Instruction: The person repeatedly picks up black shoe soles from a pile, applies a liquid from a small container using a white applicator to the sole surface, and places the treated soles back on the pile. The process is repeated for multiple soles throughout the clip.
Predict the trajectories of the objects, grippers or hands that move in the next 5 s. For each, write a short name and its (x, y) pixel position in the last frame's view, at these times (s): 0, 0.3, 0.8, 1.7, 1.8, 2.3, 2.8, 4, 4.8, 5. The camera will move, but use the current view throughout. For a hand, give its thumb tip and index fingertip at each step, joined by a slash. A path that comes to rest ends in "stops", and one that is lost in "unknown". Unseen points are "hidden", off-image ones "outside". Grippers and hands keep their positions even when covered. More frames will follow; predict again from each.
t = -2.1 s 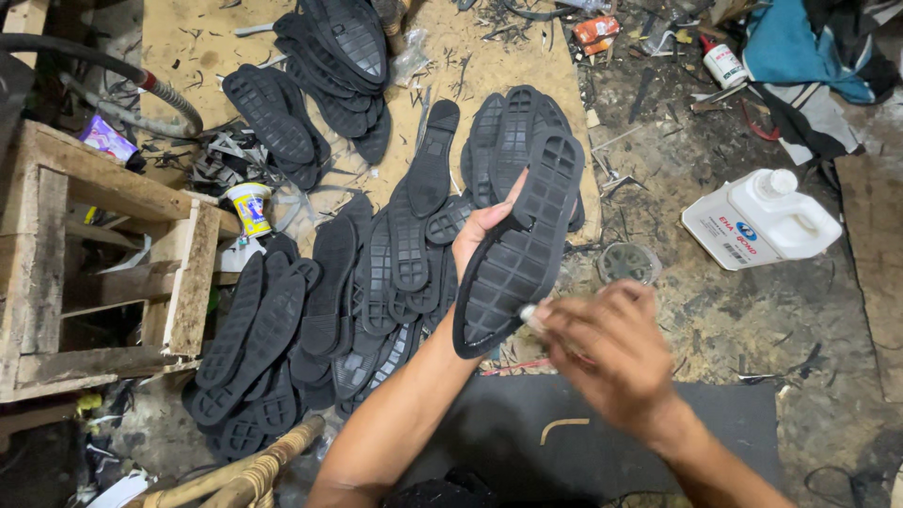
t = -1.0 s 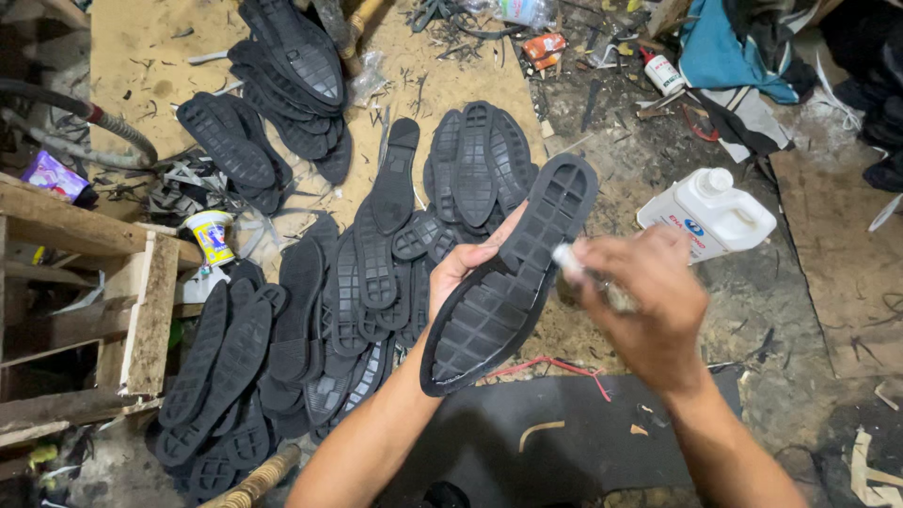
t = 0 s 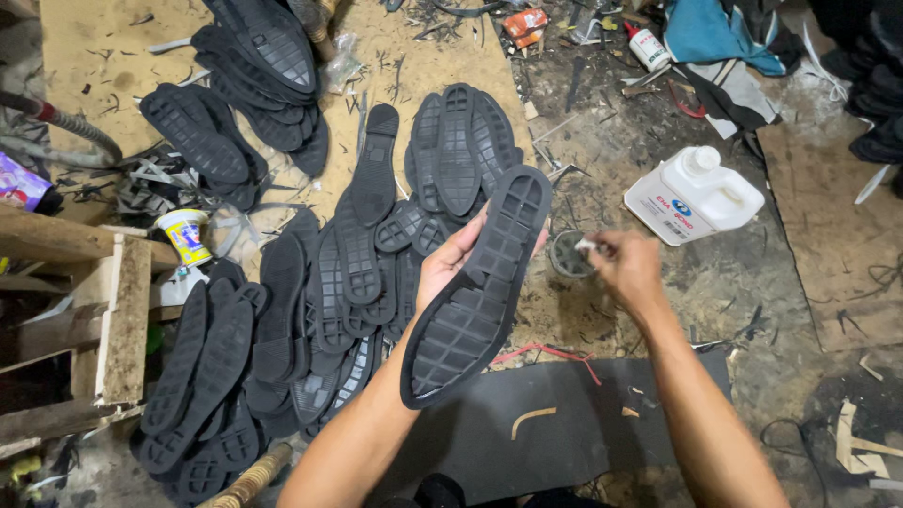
small white applicator: (586, 246) (578, 236) (584, 215) (585, 201) (574, 209) (555, 221) (500, 279) (495, 294) (496, 281) (484, 302)
black shoe sole: (477, 289) (488, 292) (492, 301) (506, 312) (504, 314) (501, 311) (498, 302) (489, 294) (501, 253) (491, 251)
left hand: (474, 224)/(510, 193) (487, 228)/(518, 194) (498, 235)/(533, 205) (525, 258)/(560, 211) (526, 259)/(559, 211) (518, 255)/(543, 212) (502, 255)/(528, 208) (493, 243)/(517, 197) (462, 213)/(508, 194) (449, 207)/(499, 185)
right hand: (589, 248)/(588, 232) (589, 246)/(598, 223) (594, 232)/(596, 210) (592, 216)/(602, 194) (585, 220)/(592, 201) (563, 238)/(567, 220) (521, 290)/(520, 271) (513, 312)/(516, 300) (510, 304)/(511, 289) (496, 314)/(497, 292)

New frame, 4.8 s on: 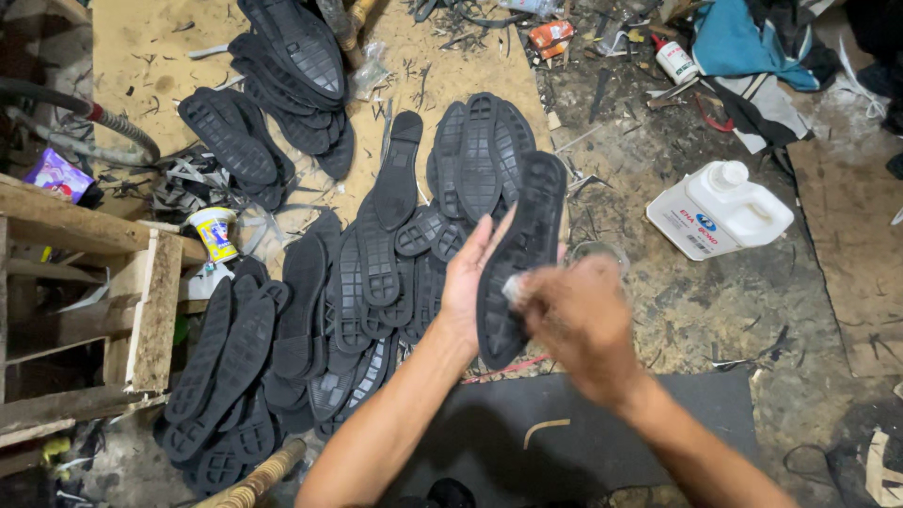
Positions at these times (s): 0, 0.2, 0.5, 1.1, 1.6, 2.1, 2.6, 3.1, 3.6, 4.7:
small white applicator: (515, 288) (502, 309) (478, 342) (546, 292) (574, 273) (623, 247) (625, 252) (605, 269) (602, 232) (490, 310)
black shoe sole: (521, 261) (511, 258) (496, 250) (285, 144) (272, 116) stops
black shoe sole: (397, 172) (397, 172) (397, 172) (397, 172) (397, 172) (399, 163) (416, 213) (476, 248) (507, 258) (511, 248)
left hand: (483, 220)/(530, 203) (470, 213)/(521, 194) (458, 213)/(500, 194) (244, 116)/(265, 103) (386, 180)/(373, 150) (424, 190)/(398, 154) (410, 169)/(394, 147) (445, 226)/(498, 211) (487, 236)/(512, 192) (493, 217)/(506, 183)
right hand: (527, 312)/(530, 297) (513, 321)/(515, 299) (492, 351)/(489, 330) (558, 305)/(559, 281) (584, 287)/(583, 258) (620, 261)/(627, 238) (623, 263)/(625, 244) (608, 279)/(606, 262) (608, 243)/(611, 225) (511, 326)/(504, 300)

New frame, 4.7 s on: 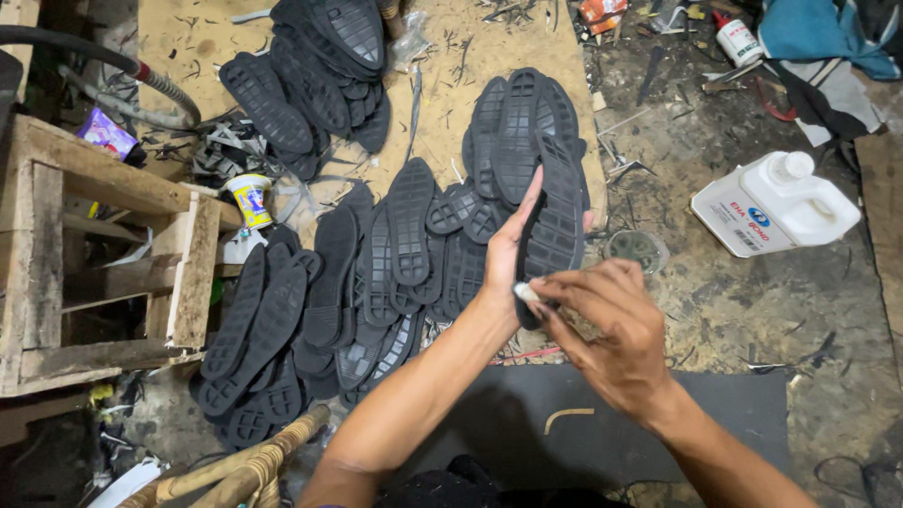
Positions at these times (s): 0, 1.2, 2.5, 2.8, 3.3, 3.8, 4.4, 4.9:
small white applicator: (525, 292) (636, 223) (519, 315) (544, 293) (577, 269) (623, 237) (659, 196) (636, 207)
black shoe sole: (552, 230) (534, 230) (523, 246) (526, 249) (537, 263) (537, 270) (553, 285) (550, 291)
left hand: (530, 198)/(546, 164) (510, 193)/(551, 168) (527, 202)/(553, 169) (536, 202)/(567, 173) (545, 222)/(589, 190) (546, 226)/(593, 193) (562, 250)/(619, 207) (561, 236)/(614, 211)
right hand: (545, 311)/(541, 284) (649, 241)/(658, 218) (528, 336)/(530, 318) (560, 312)/(561, 292) (592, 287)/(597, 269) (638, 254)/(642, 236) (665, 211)/(676, 188) (643, 219)/(655, 201)

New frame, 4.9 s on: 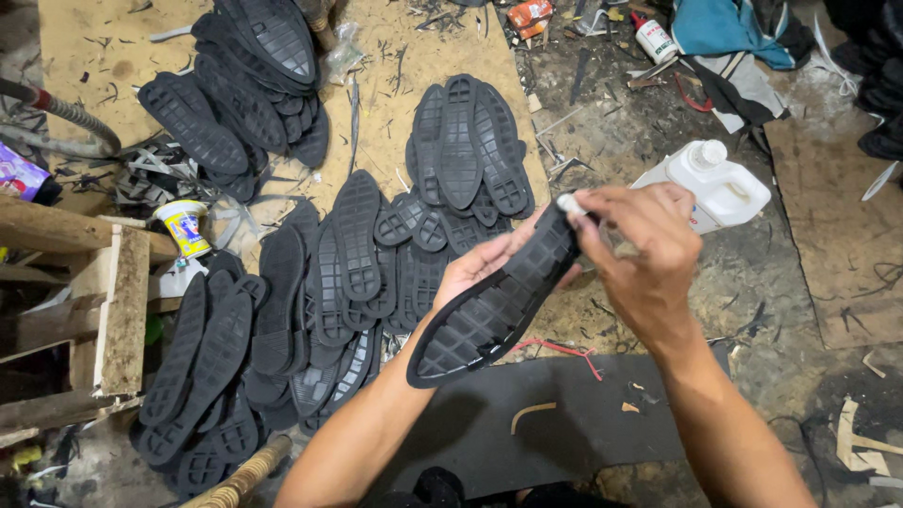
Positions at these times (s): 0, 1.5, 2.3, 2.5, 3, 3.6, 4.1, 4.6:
small white applicator: (569, 205) (586, 212) (563, 204) (585, 187) (584, 200) (519, 248) (488, 275) (521, 287)
black shoe sole: (498, 294) (494, 282) (499, 300) (503, 294) (501, 288) (497, 265) (490, 251) (346, 123)
left hand: (504, 239)/(553, 209) (450, 211)/(537, 198) (466, 221)/(551, 221) (462, 218)/(554, 215) (458, 214)/(544, 206) (453, 216)/(513, 207) (445, 212)/(504, 200) (279, 93)/(298, 79)
right hand: (576, 216)/(585, 198) (596, 225)/(601, 203) (575, 212)/(579, 192) (595, 203)/(602, 180) (592, 215)/(596, 194) (517, 263)/(520, 246) (501, 292)/(499, 274) (536, 305)/(530, 275)

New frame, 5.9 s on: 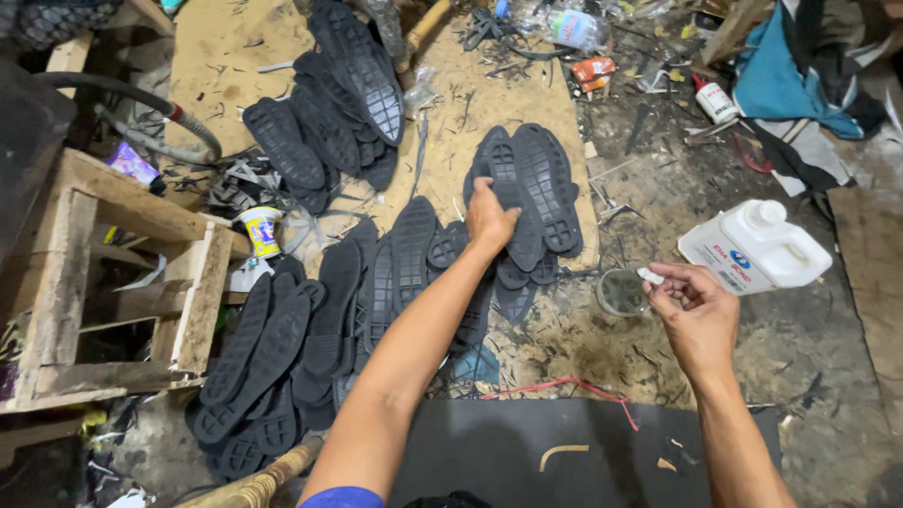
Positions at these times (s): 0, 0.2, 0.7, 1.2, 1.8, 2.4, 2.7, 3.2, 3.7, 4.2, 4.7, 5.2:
small white applicator: (649, 275) (651, 281) (627, 294) (633, 253) (575, 278) (525, 326) (512, 342) (533, 329) (567, 312) (577, 292) (610, 260) (621, 264)
black shoe sole: (514, 207) (505, 221) (501, 223) (576, 277) (583, 282) (555, 262) (539, 255) (533, 252) (537, 264) (547, 276) (563, 282) (568, 287)
left hand: (521, 202)/(489, 175) (506, 203)/(495, 174) (450, 201)/(488, 167) (543, 254)/(574, 224) (555, 262)/(585, 235) (532, 237)/(557, 208) (512, 227)/(540, 205) (504, 219)/(556, 213) (515, 231)/(554, 196) (516, 240)/(561, 237) (523, 254)/(581, 222) (522, 265)/(585, 226)
right hand: (649, 286)/(654, 267) (649, 291)/(654, 273) (630, 302)/(630, 287) (644, 268)/(652, 249) (585, 290)/(593, 268) (536, 345)/(539, 324) (523, 363)/(525, 345) (549, 338)/(550, 322) (582, 329)/(589, 306) (583, 309)/(589, 288) (612, 279)/(619, 266) (640, 271)/(647, 258)

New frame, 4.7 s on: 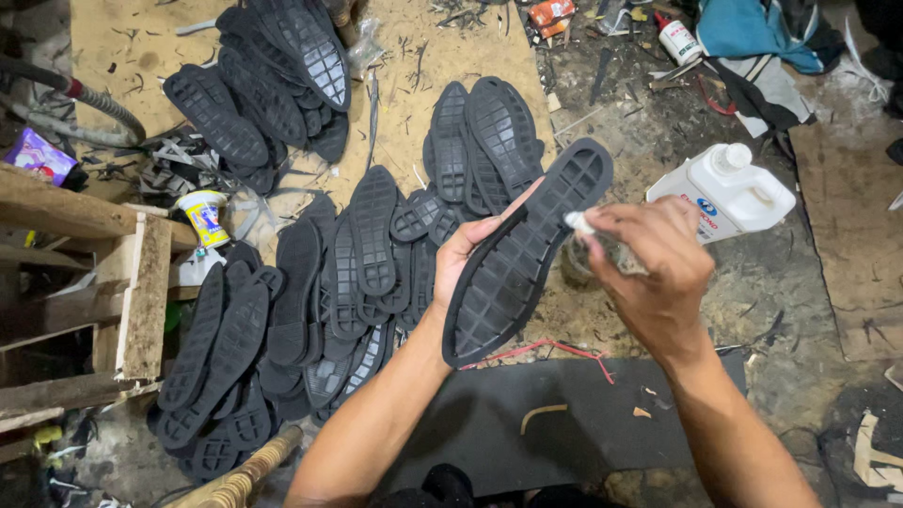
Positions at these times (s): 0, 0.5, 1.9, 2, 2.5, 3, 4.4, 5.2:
small white applicator: (577, 222) (588, 224) (640, 186) (635, 185) (584, 216) (574, 219) (527, 261) (539, 284)
black shoe sole: (523, 255) (525, 260) (534, 280) (534, 281) (539, 280) (542, 280) (515, 263) (388, 165)
left hand: (487, 222)/(545, 183) (486, 234)/(550, 186) (497, 256)/(568, 220) (499, 258)/(569, 224) (507, 249)/(580, 214) (488, 213)/(568, 216) (463, 205)/(536, 198) (319, 125)/(368, 106)
right hand: (580, 241)/(586, 227) (608, 230)/(614, 216) (650, 198)/(665, 186) (640, 202)/(655, 187) (598, 232)/(608, 213) (571, 247)/(579, 231) (538, 271)/(546, 258) (556, 302)/(554, 271)

